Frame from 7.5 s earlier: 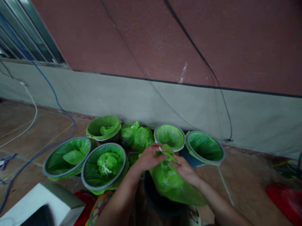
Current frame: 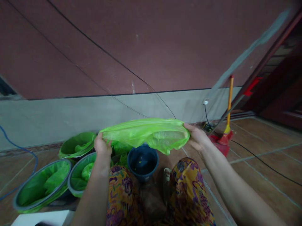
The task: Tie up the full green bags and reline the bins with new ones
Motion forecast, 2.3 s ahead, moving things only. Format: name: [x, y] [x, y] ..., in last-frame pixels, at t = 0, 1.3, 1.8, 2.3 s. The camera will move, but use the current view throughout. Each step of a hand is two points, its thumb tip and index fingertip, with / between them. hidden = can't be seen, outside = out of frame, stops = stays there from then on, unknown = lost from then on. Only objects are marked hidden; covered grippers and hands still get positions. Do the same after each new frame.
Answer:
new green bin liner: [146, 134] [185, 142] [168, 148] [170, 144]
left hand: [106, 134]/[106, 135] [147, 151]/[147, 146] unknown

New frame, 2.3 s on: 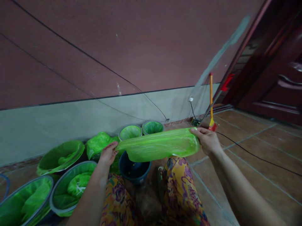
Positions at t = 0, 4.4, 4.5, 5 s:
new green bin liner: [158, 144] [121, 208] [121, 208] [119, 212]
left hand: [119, 145]/[117, 144] [70, 214]/[67, 210] [69, 213]/[65, 210] [76, 216]/[76, 198]
right hand: [189, 131]/[190, 133] [145, 154]/[146, 151] [145, 154]/[146, 151] [147, 167]/[144, 159]

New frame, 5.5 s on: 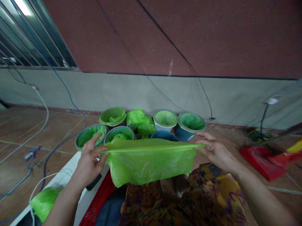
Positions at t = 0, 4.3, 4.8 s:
new green bin liner: [151, 160] [160, 148] [160, 146]
left hand: [111, 154]/[109, 151] [169, 150]/[169, 151] unknown
right hand: [195, 149]/[195, 147] [169, 131]/[167, 130] [168, 131]/[167, 133]

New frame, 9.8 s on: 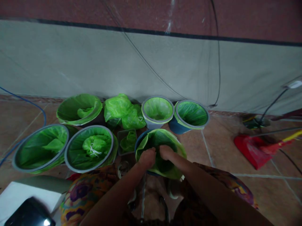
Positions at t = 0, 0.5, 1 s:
left hand: [155, 155]/[156, 155] [148, 165]/[148, 162] [150, 154]/[149, 149]

